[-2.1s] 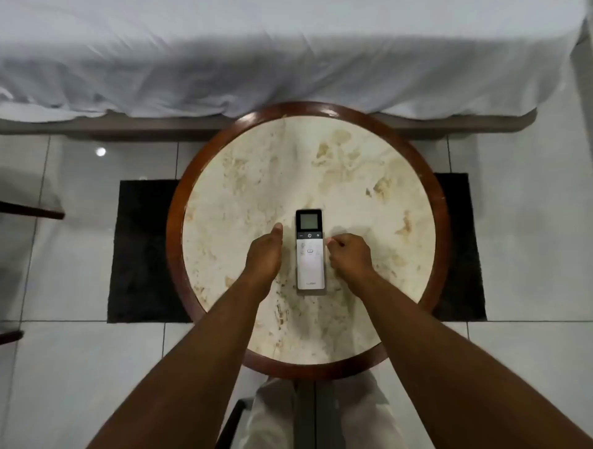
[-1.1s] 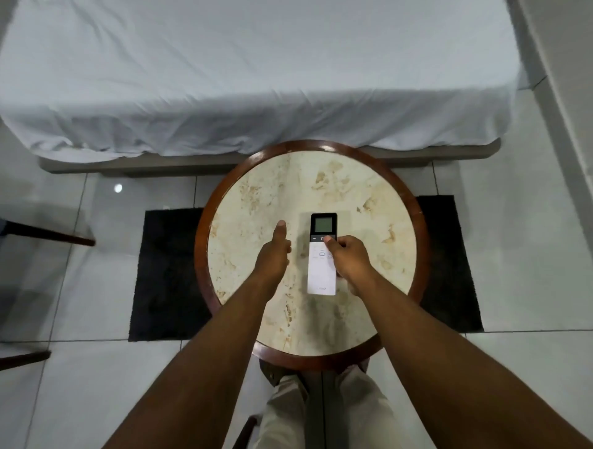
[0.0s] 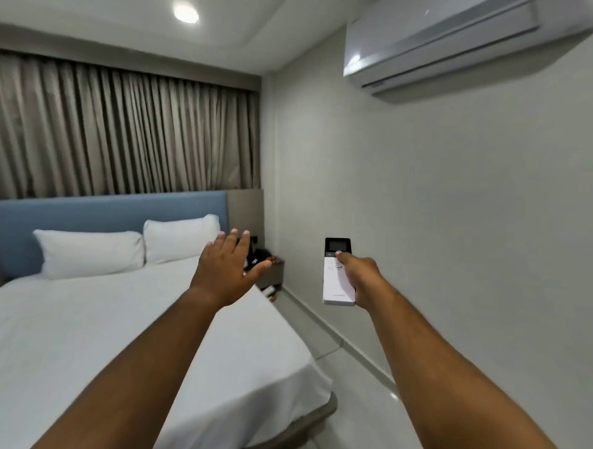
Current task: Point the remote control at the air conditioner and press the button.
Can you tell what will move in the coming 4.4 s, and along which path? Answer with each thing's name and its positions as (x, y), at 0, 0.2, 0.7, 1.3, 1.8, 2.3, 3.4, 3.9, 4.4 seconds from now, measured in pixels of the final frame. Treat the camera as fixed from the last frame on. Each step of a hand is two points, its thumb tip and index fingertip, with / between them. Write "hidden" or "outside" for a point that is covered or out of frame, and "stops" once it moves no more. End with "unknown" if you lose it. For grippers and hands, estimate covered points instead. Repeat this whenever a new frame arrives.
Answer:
white and black air conditioner remote: (338, 271) (383, 222) (472, 111) (515, 74) (516, 72) (519, 74) (508, 79) (502, 80) (499, 85)
left hand: (268, 256)/(246, 226) (305, 207)/(278, 171) (383, 110)/(346, 58) (425, 71)/(380, 5) (419, 71)/(372, 6) (413, 73)/(364, 13) (406, 80)/(356, 20) (406, 81)/(357, 22) (397, 89)/(351, 32)
right hand: (338, 252)/(340, 262) (384, 202)/(383, 213) (472, 88)/(467, 102) (515, 47)/(515, 65) (516, 45)/(516, 63) (522, 47)/(517, 67) (512, 49)/(505, 70) (504, 49)/(496, 71) (504, 58)/(491, 78)

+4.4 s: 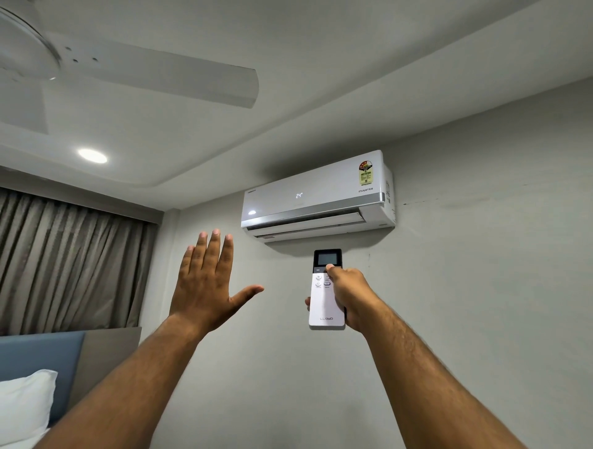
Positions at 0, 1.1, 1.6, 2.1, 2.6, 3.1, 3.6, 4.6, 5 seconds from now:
left hand: (258, 285)/(223, 238) (269, 285)/(236, 236) (271, 286)/(237, 236) (266, 286)/(232, 237) (265, 285)/(230, 236) (264, 284)/(229, 237) (263, 284)/(228, 234) (268, 284)/(233, 234) (268, 284)/(233, 235)
right hand: (328, 270)/(323, 280) (327, 285)/(321, 281) (327, 287)/(324, 284) (325, 287)/(323, 285) (325, 287)/(324, 285) (325, 283)/(324, 283) (324, 280)/(325, 280) (329, 280)/(331, 281) (329, 278)/(329, 279)

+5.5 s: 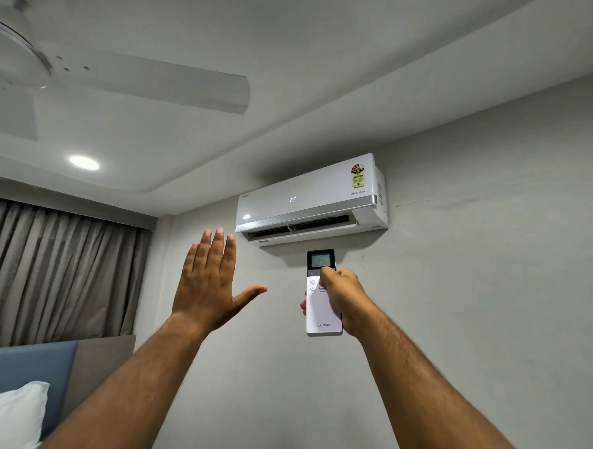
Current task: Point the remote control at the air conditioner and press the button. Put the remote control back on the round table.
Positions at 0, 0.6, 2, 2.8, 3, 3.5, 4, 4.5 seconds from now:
white and black air conditioner remote: (322, 292) (321, 296) (309, 291) (122, 365) (34, 423) outside hidden hidden
left hand: (261, 286)/(226, 239) (259, 289)/(223, 241) (245, 275)/(208, 244) (100, 355)/(109, 359) (4, 416)/(15, 420) outside unknown
right hand: (322, 281)/(323, 281) (322, 288)/(321, 287) (317, 274)/(309, 280) (138, 337)/(123, 343) (66, 387)/(44, 403) outside outside unknown

